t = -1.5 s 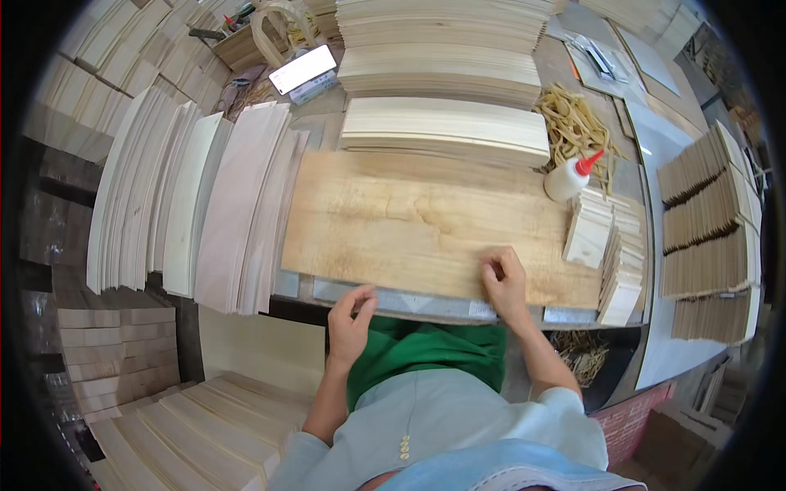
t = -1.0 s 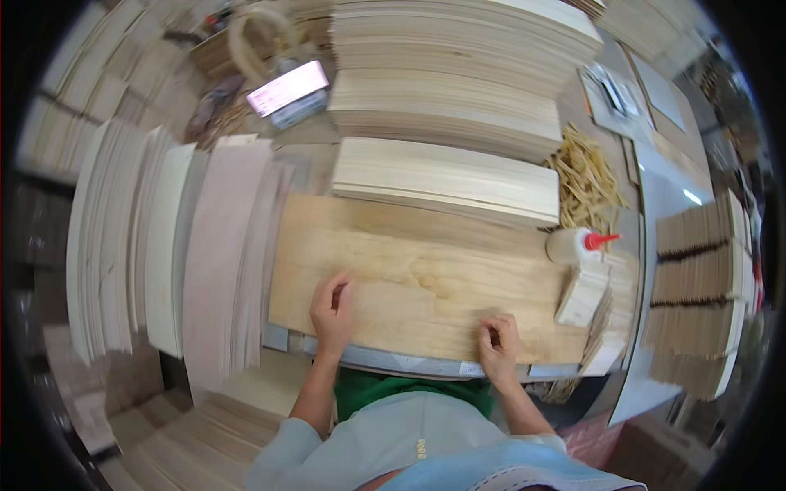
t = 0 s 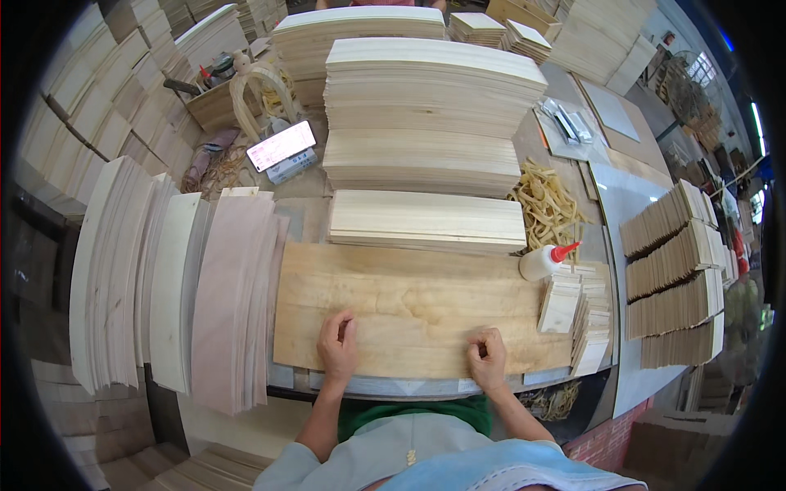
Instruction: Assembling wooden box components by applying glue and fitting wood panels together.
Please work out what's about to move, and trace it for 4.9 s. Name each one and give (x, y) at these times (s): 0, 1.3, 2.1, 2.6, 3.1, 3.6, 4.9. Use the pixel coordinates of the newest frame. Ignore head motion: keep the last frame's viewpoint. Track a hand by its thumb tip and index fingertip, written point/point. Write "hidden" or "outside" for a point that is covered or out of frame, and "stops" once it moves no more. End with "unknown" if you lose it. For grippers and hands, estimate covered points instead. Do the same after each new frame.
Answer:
thin stack of pale wood panels: (426, 217) (426, 217) (426, 217) (426, 217) (440, 205) stops
left hand: (351, 321)/(350, 315) (420, 272)/(428, 229) (412, 242)/(436, 192) (411, 247)/(434, 196) (414, 231)/(432, 183) (413, 234)/(436, 190) (412, 231)/(442, 183)

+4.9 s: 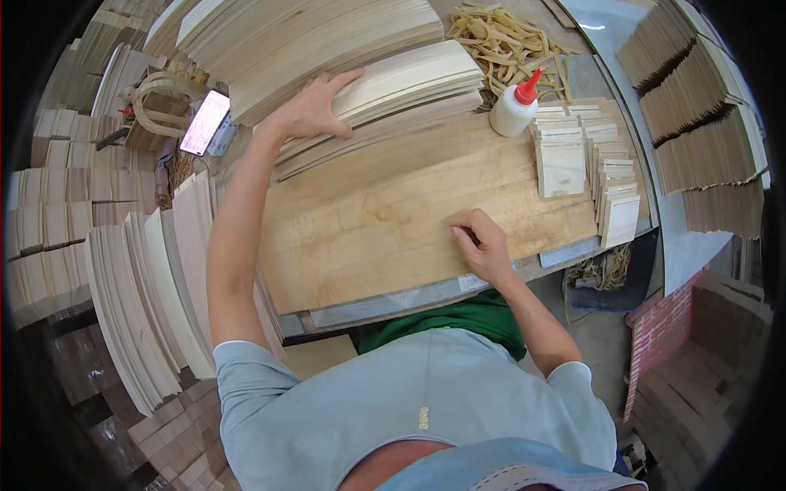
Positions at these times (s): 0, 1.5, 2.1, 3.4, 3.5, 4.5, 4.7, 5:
thin stack of pale wood panels: (375, 96) (352, 110) (371, 105) (348, 111) stops
thick bundle of wood panels: (282, 12) (282, 12) (282, 12) outside outside outside outside outside
left hand: (346, 133)/(359, 70) (306, 134)/(313, 129) (339, 133)/(353, 132) (197, 30)/(209, 42) (197, 30)/(208, 42) (253, 18)/outside (224, 23)/outside (177, 100)/(156, 28)
right hand: (456, 232)/(455, 227) (454, 100)/(468, 84) (462, 106)/(493, 81) outside outside outside outside outside

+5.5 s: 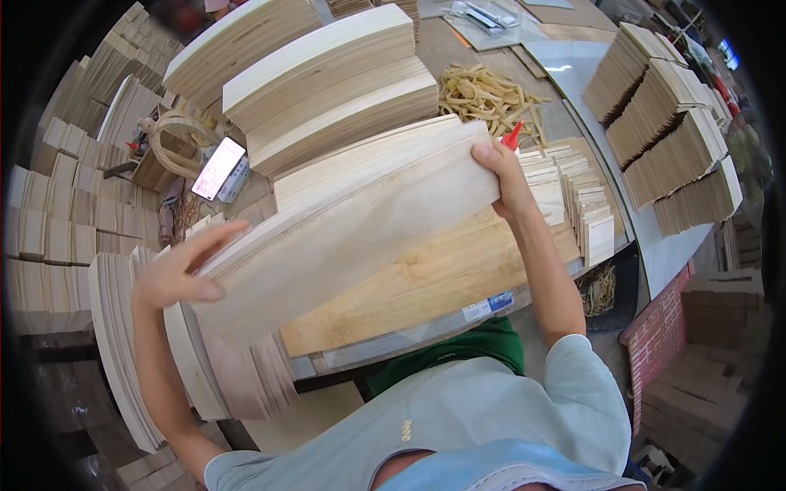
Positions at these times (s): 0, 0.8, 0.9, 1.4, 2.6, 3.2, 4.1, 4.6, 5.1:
thick bundle of wood panels: (350, 225) (360, 152) (361, 157) (358, 159) (369, 170) stops
thick bundle of wood panels: (322, 66) (322, 66) (322, 66) (322, 66) (295, 61) (300, 50) (319, 97) (337, 110) (348, 131)
left hand: (224, 295)/(245, 223) (243, 167)/(256, 165) (253, 168)/(265, 168) (264, 173)/(269, 172) (239, 95)/(222, 96) (259, 100)/(228, 74) (227, 167)/(231, 111) (190, 157)/(201, 142) (236, 152)/(243, 151)
right hand: (471, 151)/(457, 134) (442, 93)/(452, 107) (440, 99)/(453, 110) (441, 101)/(451, 106) (392, 19)/(407, 28) outside/(398, 6) (470, 15)/outside (469, 37)/(460, 47) (436, 67)/(455, 77)

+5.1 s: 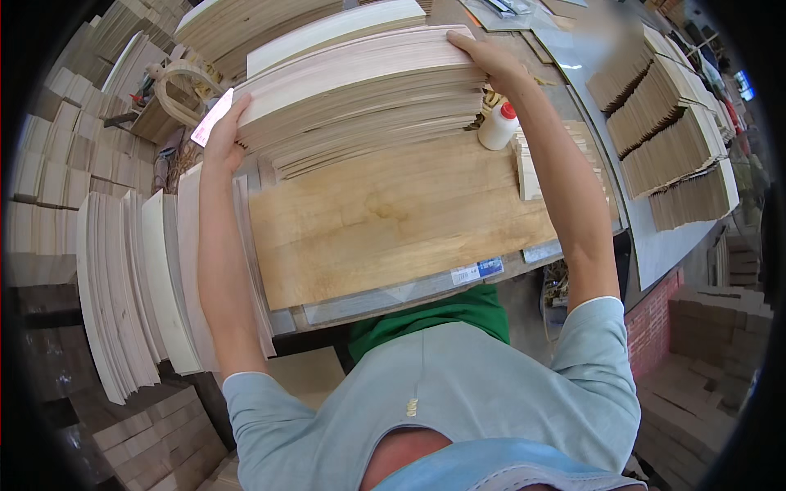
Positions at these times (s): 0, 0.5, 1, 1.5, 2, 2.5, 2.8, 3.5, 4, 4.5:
pinkish wood panel: (354, 69) (383, 58) (383, 58) (383, 58) (383, 58) (383, 58) (374, 61) (365, 53) (391, 213) (389, 222)
left hand: (245, 94)/(251, 97) (203, 130)/(205, 122) (393, 259)/(392, 251) (334, 205)/(327, 192) (301, 77)/(313, 27) (314, 108)/(317, 50) (325, 110)/(335, 52) (320, 111)/(325, 47) (365, 258)/(367, 208) (381, 252)/(379, 209)
right hand: (448, 36)/(466, 50) (523, 47)/(529, 35) (561, 240)/(555, 236) (482, 230)/(480, 226) (475, 278)/(477, 274) (477, 259)/(479, 253) (461, 238)/(463, 237) (461, 233)/(463, 234) (507, 212)/(502, 204) (504, 217)/(504, 209)

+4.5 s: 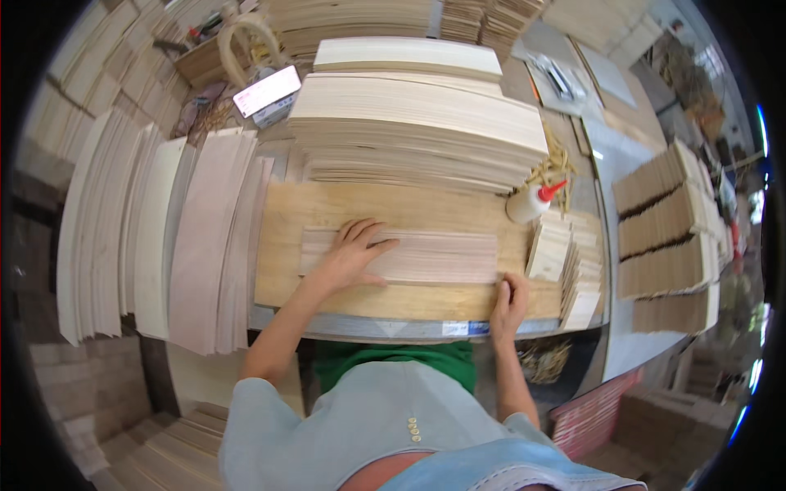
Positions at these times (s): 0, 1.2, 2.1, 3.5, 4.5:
white glue bottle with red nozzle: (529, 203) (529, 203) (529, 203) (544, 203) (450, 249)
pinkish wood panel: (400, 257) (399, 229) stops
pale wood panel: (418, 103) (427, 102) (400, 286) (394, 280) (394, 280)
left hand: (382, 282)/(395, 240) (339, 132)/(354, 70) (331, 315)/(323, 256) (359, 314)/(351, 272) (455, 274)/(432, 236)
right hand: (505, 284)/(507, 277) (512, 145)/(512, 81) (479, 316)/(500, 268) (525, 218)/(544, 198) (471, 275)/(464, 243)

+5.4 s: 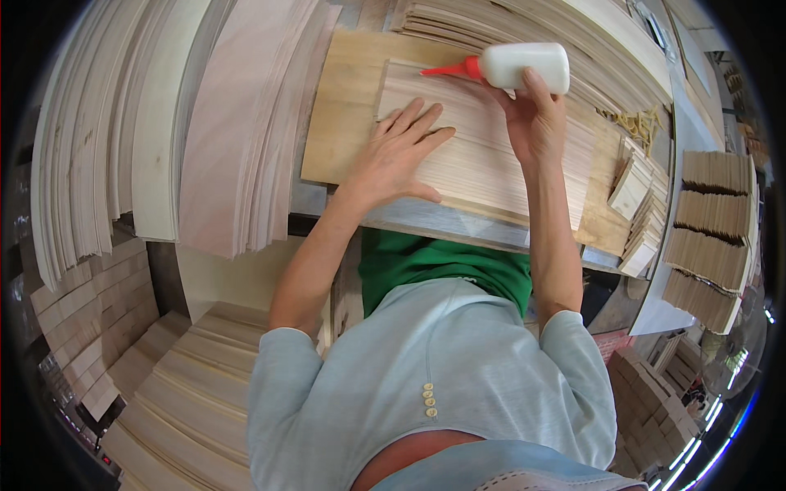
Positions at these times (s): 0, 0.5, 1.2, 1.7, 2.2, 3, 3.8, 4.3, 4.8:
white glue bottle with red nozzle: (518, 68) (475, 46) (479, 46) (571, 92) (640, 145) (498, 102) (504, 113) (625, 191) (648, 217)
left hand: (436, 199)/(452, 129) (434, 200)/(452, 130) (431, 199)/(450, 130) (425, 198)/(447, 131) (420, 197)/(442, 131) (398, 186)/(380, 91) (398, 182)/(380, 90) (380, 178)/(375, 91) (436, 196)/(475, 118)
right hand: (530, 71)/(529, 54) (468, 50)/(486, 34) (471, 51)/(492, 34) (566, 97)/(585, 82) (635, 149)/(650, 137) (497, 113)/(510, 84) (491, 127)/(514, 93) (621, 199)/(638, 181) (655, 223)/(656, 210)

